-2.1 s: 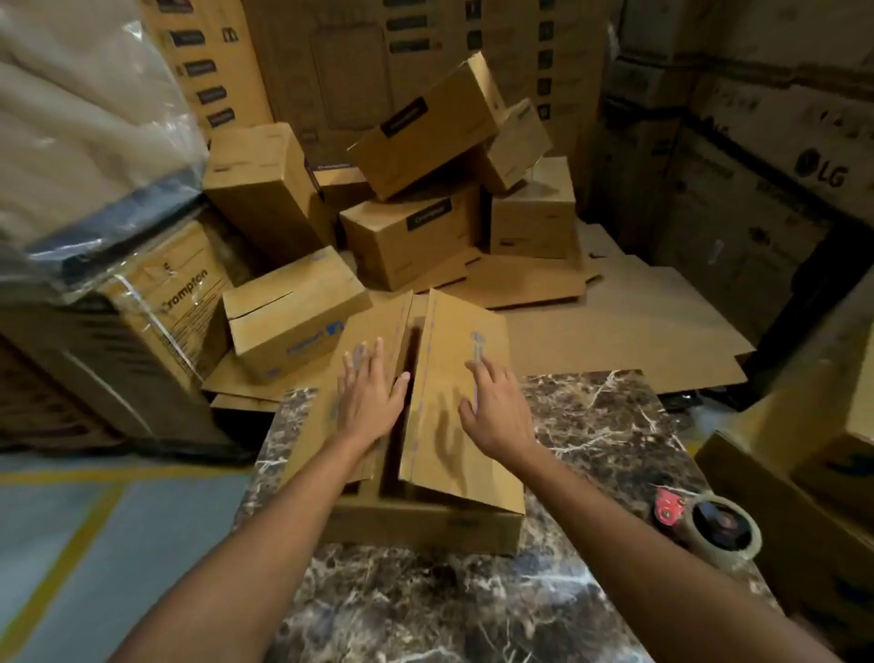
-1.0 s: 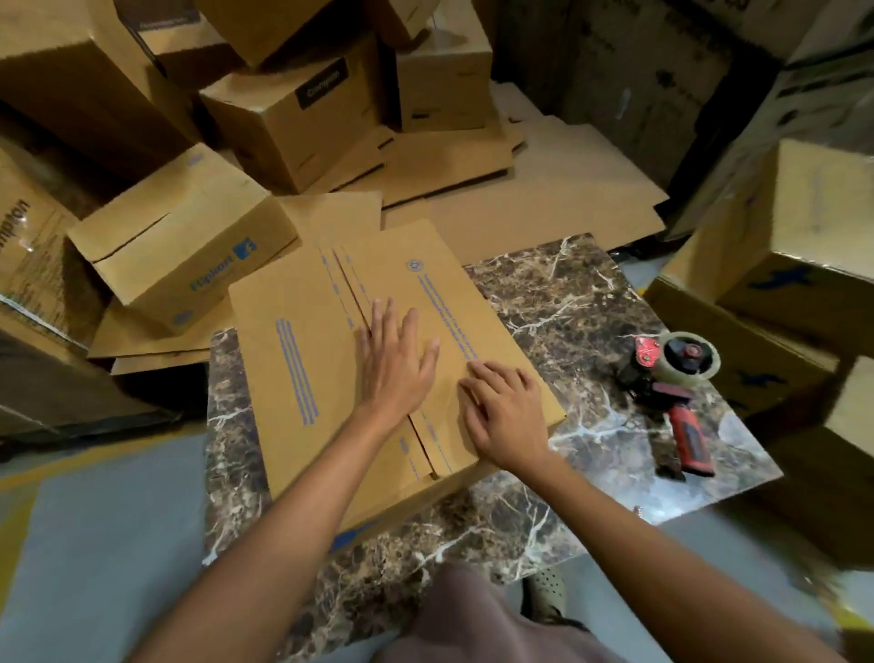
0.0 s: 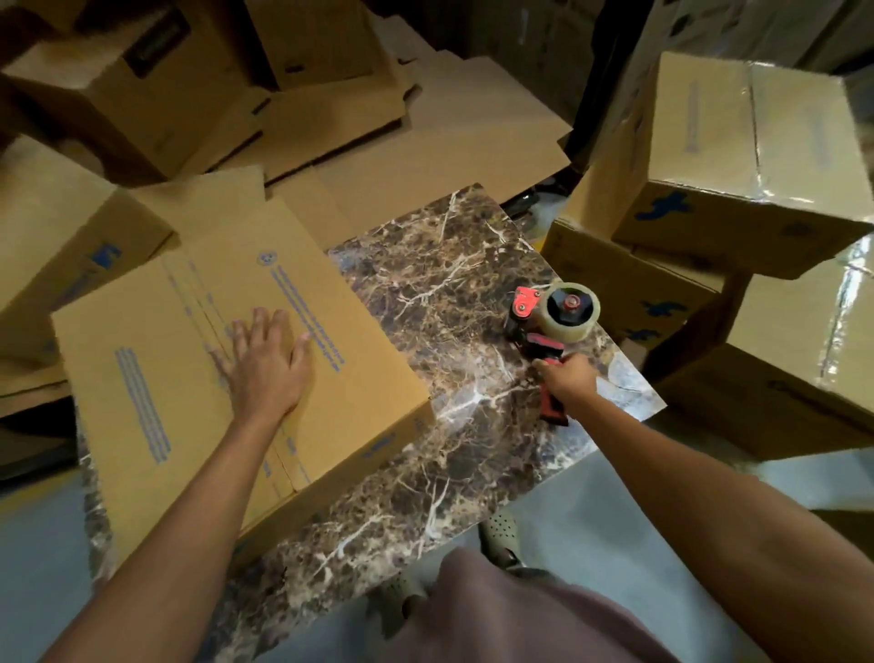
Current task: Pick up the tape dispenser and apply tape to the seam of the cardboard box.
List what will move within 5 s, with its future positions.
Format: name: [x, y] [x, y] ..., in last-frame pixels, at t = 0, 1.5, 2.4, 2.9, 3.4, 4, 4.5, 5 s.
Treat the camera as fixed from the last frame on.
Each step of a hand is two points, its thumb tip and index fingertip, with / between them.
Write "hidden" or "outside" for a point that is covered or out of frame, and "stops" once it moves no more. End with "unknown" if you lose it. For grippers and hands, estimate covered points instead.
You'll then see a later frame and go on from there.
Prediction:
brown cardboard box with blue print: [243, 390] [288, 392] [305, 444] [286, 434] stops
red and black tape dispenser with tape roll: [552, 336] [202, 321] [148, 409] [135, 398] [125, 405] [126, 417] [124, 423] [113, 428]
left hand: [303, 337]/[280, 317] [179, 308]/[158, 267] [125, 476]/[113, 475] [106, 456]/[107, 441] [92, 445]/[107, 442] [92, 451]/[78, 421] [124, 450]/[128, 437] [110, 478]/[121, 468]
right hand: [539, 363]/[550, 377] [213, 372]/[228, 380] [202, 438]/[221, 432] [176, 437]/[214, 418] [173, 436]/[203, 421] [177, 439]/[208, 423] [187, 435]/[209, 421] [183, 441]/[194, 431]

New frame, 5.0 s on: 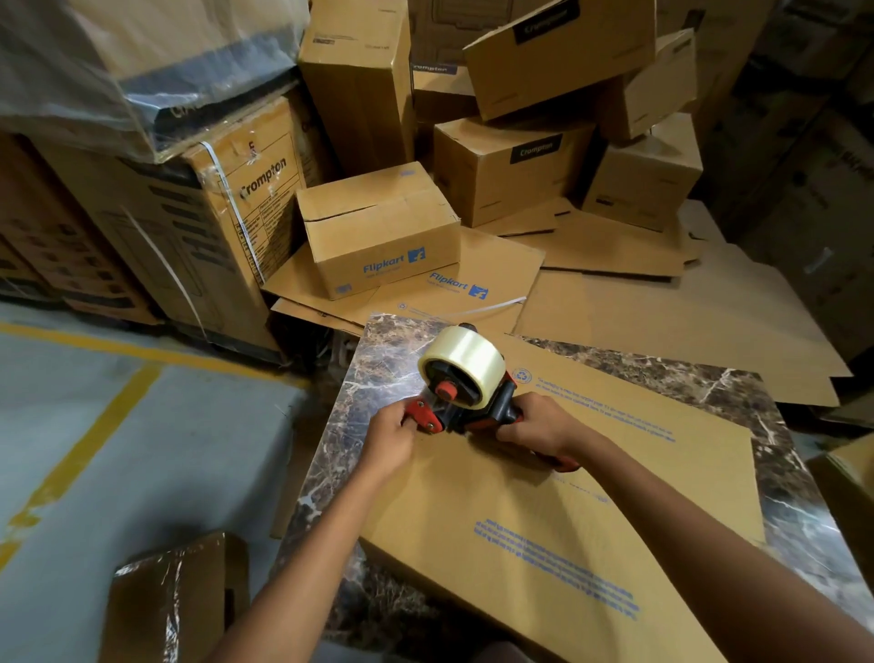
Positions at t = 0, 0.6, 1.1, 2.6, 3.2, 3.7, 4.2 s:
brown cardboard box with blue print: [563, 485] [563, 485] [584, 494] [596, 520] [571, 495] [575, 497] [550, 469]
red and black tape dispenser with tape roll: [467, 392] [480, 402] [518, 420] [626, 474] [606, 449] [651, 475] [611, 451]
left hand: [412, 420]/[430, 419] [417, 423]/[428, 412] [461, 438]/[456, 401] [549, 484]/[541, 439] [529, 468]/[525, 427] [563, 485]/[558, 435] [557, 473]/[558, 443]
right hand: [495, 435]/[507, 433] [494, 438]/[524, 445] [553, 468]/[567, 473] [673, 528]/[671, 524] [643, 504]/[652, 504] [694, 532]/[697, 528] [657, 506]/[652, 502]

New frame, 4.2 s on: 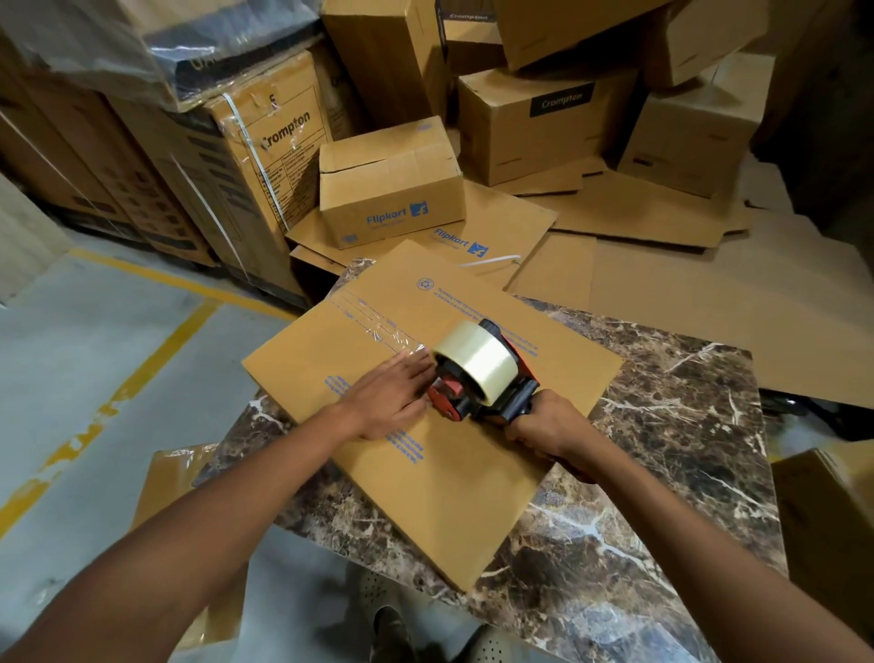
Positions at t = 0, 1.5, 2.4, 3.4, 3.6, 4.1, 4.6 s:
brown cardboard box with blue print: [432, 394] [419, 369] stops
red and black tape dispenser with tape roll: [483, 381] [498, 380] [534, 394] [570, 427] [583, 441] [586, 477] [581, 474]
left hand: [433, 396]/[448, 372] [443, 386]/[446, 349] [431, 381]/[440, 344] [516, 462]/[507, 391] [509, 455]/[506, 390] [545, 412]/[545, 411] [547, 421]/[543, 428]
right hand: [511, 435]/[517, 434] [501, 428]/[521, 434] [562, 449]/[562, 440] [600, 487]/[592, 470] [605, 490]/[595, 459] [608, 511]/[623, 517] [607, 510]/[612, 506]

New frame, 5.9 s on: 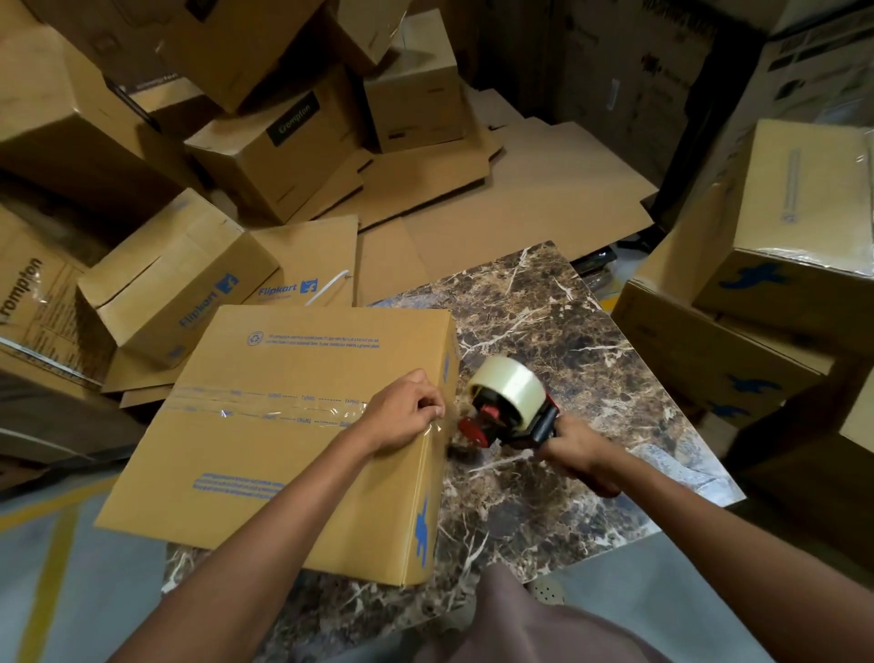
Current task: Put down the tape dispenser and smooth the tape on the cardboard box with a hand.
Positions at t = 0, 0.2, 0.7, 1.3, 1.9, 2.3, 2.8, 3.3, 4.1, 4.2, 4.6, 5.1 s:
brown cardboard box with blue print: [300, 427] [300, 427] [300, 427] [300, 427] [300, 427] [300, 427] [300, 427] [300, 427] [311, 411] [312, 406] [316, 406] [329, 397]
red and black tape dispenser with tape roll: [512, 411] [542, 416] [574, 423] [563, 422] stops
left hand: [442, 409]/[442, 416] [443, 409]/[440, 414] [445, 406]/[447, 412] [443, 400]/[442, 396] [401, 428]/[416, 410] [371, 433]/[386, 409] [368, 443]/[371, 390] [302, 400]/[275, 371] [207, 400]/[166, 386] [206, 399]/[172, 385] [202, 400]/[163, 390] [218, 419]/[199, 392]
right hand: [540, 458]/[530, 445] [543, 467]/[550, 465] [558, 427]/[588, 458] [445, 415]/[445, 408] [466, 417]/[476, 413] [416, 402]/[431, 405] [405, 387]/[426, 407] [409, 383]/[429, 400] [362, 357]/[395, 326] [373, 347]/[399, 324] [281, 407]/[324, 361] [252, 415]/[289, 366]

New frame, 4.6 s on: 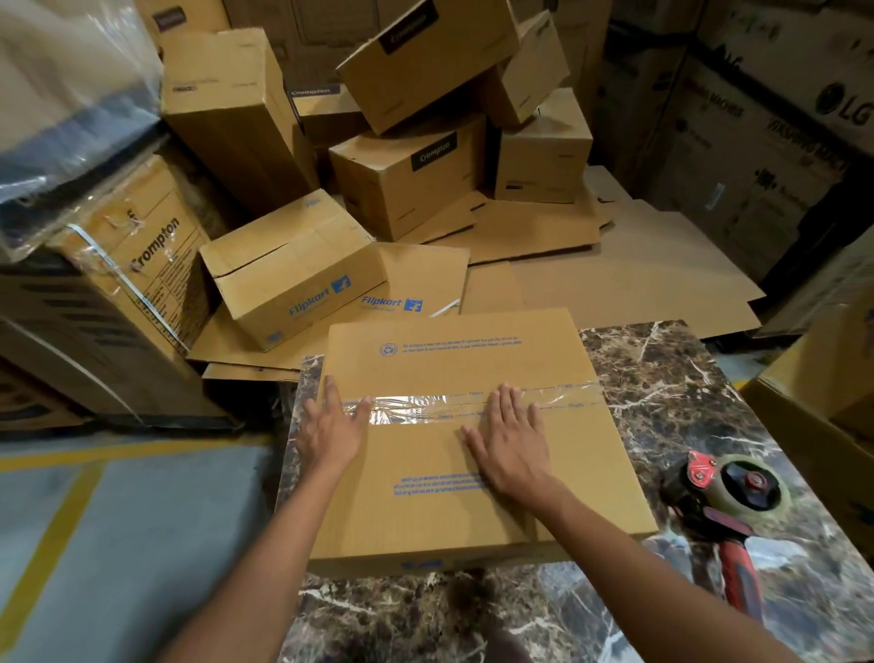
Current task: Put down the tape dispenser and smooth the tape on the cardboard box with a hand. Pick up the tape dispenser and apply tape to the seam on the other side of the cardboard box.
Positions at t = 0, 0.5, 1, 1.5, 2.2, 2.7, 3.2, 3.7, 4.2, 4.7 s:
brown cardboard box with blue print: [467, 431] [488, 425] [483, 412] [486, 408] [467, 406] [462, 399] [491, 398] [483, 400] stops
red and black tape dispenser with tape roll: [729, 511] [729, 511] [729, 511] [729, 511] [729, 511] [729, 511] [729, 511] [737, 513] [718, 515] [726, 463]
left hand: [368, 396]/[325, 376] [387, 420]/[370, 388] [399, 441]/[386, 406] [385, 454]/[385, 427] [408, 486]/[414, 462] [428, 459]/[417, 428] [510, 480]/[491, 453] [656, 455]/[632, 422] [650, 461]/[623, 434] [640, 449]/[631, 434]
right hand: [464, 425]/[497, 388] [433, 426]/[469, 385] [422, 437]/[448, 396] [390, 446]/[400, 408] [433, 427]/[439, 396] [448, 513]/[455, 446] [555, 512]/[548, 443] [738, 521]/[752, 524] [705, 556]/[697, 559] [720, 507]/[733, 509]

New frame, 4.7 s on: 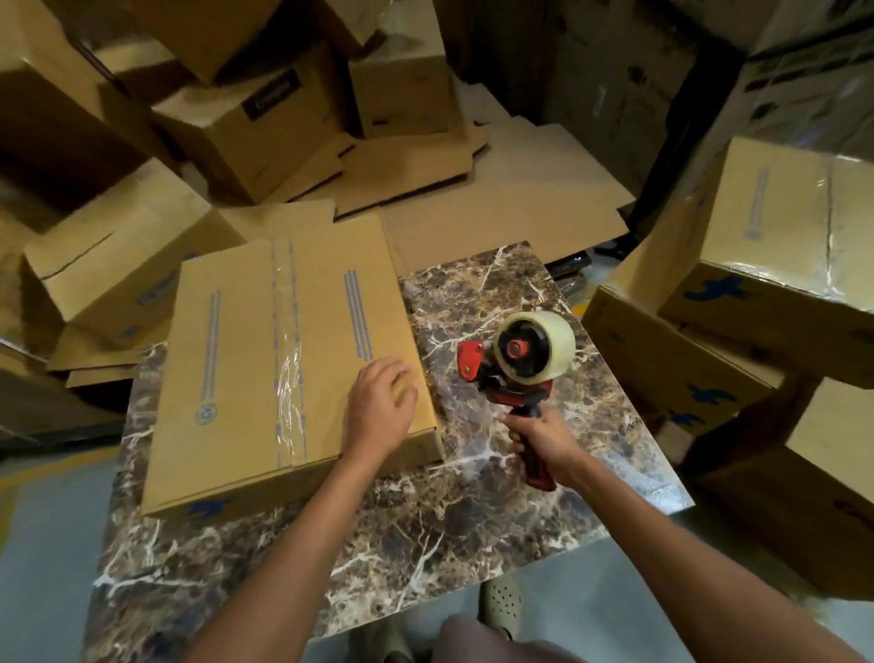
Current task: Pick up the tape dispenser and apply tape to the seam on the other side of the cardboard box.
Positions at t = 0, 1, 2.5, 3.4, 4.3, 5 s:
brown cardboard box with blue print: [287, 362] [317, 351] [317, 351] [317, 351] [306, 355] [300, 354]
red and black tape dispenser with tape roll: [520, 375] [205, 404] [208, 456] [224, 454] [243, 446] [291, 426]
left hand: [411, 381]/[409, 367] [156, 448]/[180, 443] [170, 526]/[170, 502] [142, 436]/[160, 424] [184, 526]/[172, 467] [233, 512]/[208, 449]
right hand: [499, 418]/[510, 418] [226, 445]/[262, 433] [223, 478]/[248, 468] [252, 467]/[257, 459] [261, 469]/[304, 448] [330, 449]/[363, 427]

